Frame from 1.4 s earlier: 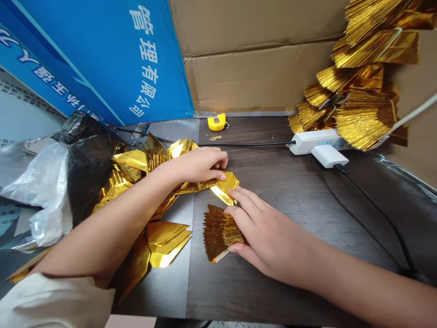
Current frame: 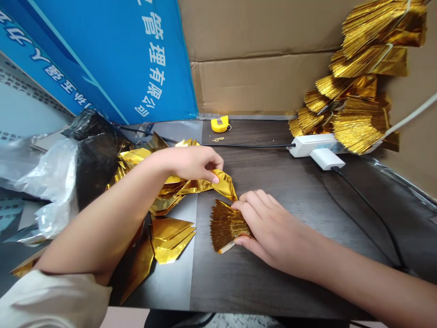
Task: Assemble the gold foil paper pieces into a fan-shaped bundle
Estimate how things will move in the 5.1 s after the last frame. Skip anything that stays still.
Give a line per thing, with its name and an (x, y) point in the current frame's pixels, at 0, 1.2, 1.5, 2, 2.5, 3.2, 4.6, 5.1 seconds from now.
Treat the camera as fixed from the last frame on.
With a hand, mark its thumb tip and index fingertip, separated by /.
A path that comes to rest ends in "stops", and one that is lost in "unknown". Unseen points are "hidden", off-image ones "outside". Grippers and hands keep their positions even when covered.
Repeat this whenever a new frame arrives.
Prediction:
folded gold foil piece: (225, 185) (234, 168) (236, 172) (237, 166) hidden hidden hidden hidden
left hand: (217, 182)/(212, 179) (230, 170)/(218, 172) (230, 172)/(227, 165) (231, 166)/(224, 165) (236, 188)/(234, 191) (235, 204)/(234, 196) unknown
right hand: (235, 235)/(235, 216) (238, 230)/(235, 210) (237, 229)/(235, 209) (237, 229)/(234, 212) (236, 230)/(232, 209) (234, 228)/(225, 199) (232, 228)/(206, 216) (231, 229)/(221, 198)

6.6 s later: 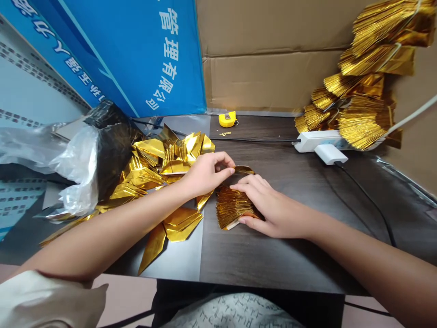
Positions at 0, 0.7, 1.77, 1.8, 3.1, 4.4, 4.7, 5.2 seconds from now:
fan-shaped gold foil bundle: (234, 207) (233, 205) (242, 199) (242, 199) (243, 197) (240, 197) (237, 195) (236, 197)
folded gold foil piece: (203, 200) (203, 200) (203, 200) (203, 200) (203, 200) (203, 200) (205, 194) (208, 187)
folded gold foil piece: (240, 170) (238, 181) hidden hidden hidden hidden hidden hidden
left hand: (232, 170)/(231, 171) (230, 184)/(234, 189) (236, 215)/(234, 189) (236, 214)/(234, 189) (237, 209)/(234, 187) (236, 206)/(231, 189) (232, 204)/(235, 174) (202, 197)/(201, 183)
right hand: (239, 217)/(228, 193) (239, 217)/(230, 190) (240, 221)/(236, 172) (240, 221)/(236, 172) (242, 209)/(240, 174) (242, 203)/(234, 189) (243, 204)/(231, 190) (246, 204)/(234, 192)

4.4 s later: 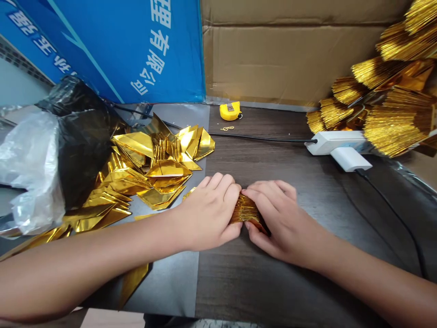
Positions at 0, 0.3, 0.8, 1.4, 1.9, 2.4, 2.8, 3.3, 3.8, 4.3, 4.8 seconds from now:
fan-shaped gold foil bundle: (246, 210) (243, 209) (242, 210) (229, 237) (232, 238) (233, 237) (234, 234) stops
folded gold foil piece: (189, 193) (196, 193) (207, 193) (238, 179) hidden hidden hidden hidden hidden hidden hidden
left hand: (241, 220)/(234, 197) (238, 221)/(241, 180) (199, 207)/(198, 189) (217, 178)/(226, 176) (229, 202)/(243, 198) (231, 206)/(246, 192) (229, 206)/(236, 209) (232, 209)/(237, 210) (230, 209)/(230, 209) (223, 208)/(222, 209) (216, 208)/(218, 210)
right hand: (249, 218)/(240, 201) (250, 219)/(236, 202) (254, 220)/(240, 205) (248, 243)/(227, 225) (250, 244)/(230, 221) (250, 242)/(231, 219) (252, 241)/(231, 218) (250, 241)/(230, 201) (251, 243)/(227, 198) stops

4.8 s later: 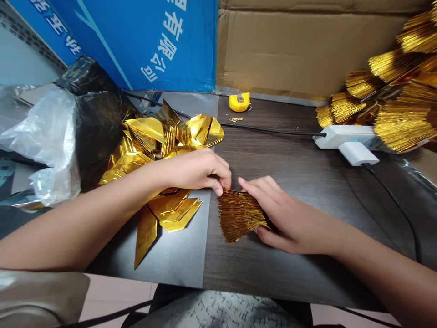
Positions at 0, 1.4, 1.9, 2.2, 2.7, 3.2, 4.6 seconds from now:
small stack of folded gold foil pieces: (177, 210) (177, 210) (177, 210) (182, 207) (180, 206) (213, 172) (230, 178)
left hand: (224, 193)/(226, 195) (224, 193)/(226, 195) (179, 247)/(197, 195) (170, 221)/(191, 205) (171, 205)/(183, 202) (220, 166)/(212, 157) (237, 166)/(229, 165)

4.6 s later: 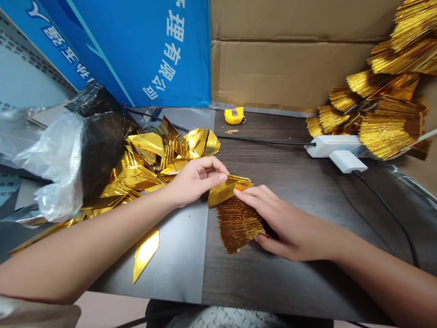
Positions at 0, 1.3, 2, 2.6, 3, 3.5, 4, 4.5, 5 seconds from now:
fan-shaped gold foil bundle: (239, 224) (238, 224) (238, 225) (239, 224) (236, 228) (232, 233) (232, 228) stops
small stack of folded gold foil pieces: (227, 189) (227, 190) (222, 178) (228, 189) (229, 175) (227, 185) (225, 194) hidden hidden
left hand: (232, 178)/(225, 177) (230, 180)/(225, 180) (216, 158)/(209, 163) (227, 178)/(224, 179) (225, 172)/(230, 170) (237, 195)/(245, 191) (231, 198)/(248, 187) (230, 200)/(248, 200) (229, 206)/(240, 207)
right hand: (256, 231)/(231, 195) (256, 232)/(230, 193) (257, 231)/(231, 192) (257, 232)/(231, 196) (256, 236)/(226, 199) (251, 243)/(225, 210) (251, 240)/(226, 209) (252, 241)/(226, 209) (252, 238)/(228, 203)

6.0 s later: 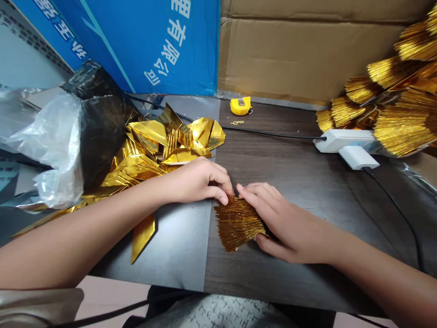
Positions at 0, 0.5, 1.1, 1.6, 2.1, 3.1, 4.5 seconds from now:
folded gold foil piece: (143, 237) (143, 237) (143, 237) (139, 240) (175, 231) hidden hidden
left hand: (230, 202)/(231, 200) (225, 201)/(229, 200) (221, 197)/(225, 196) (141, 261)/(155, 227) (165, 230)/(180, 231) (234, 193)/(243, 194) (181, 155)/(172, 152)
right hand: (255, 231)/(233, 191) (254, 231)/(231, 192) (254, 230)/(231, 191) (257, 226)/(233, 193) (258, 229)/(232, 202) (259, 230)/(239, 207) (258, 228)/(233, 193)

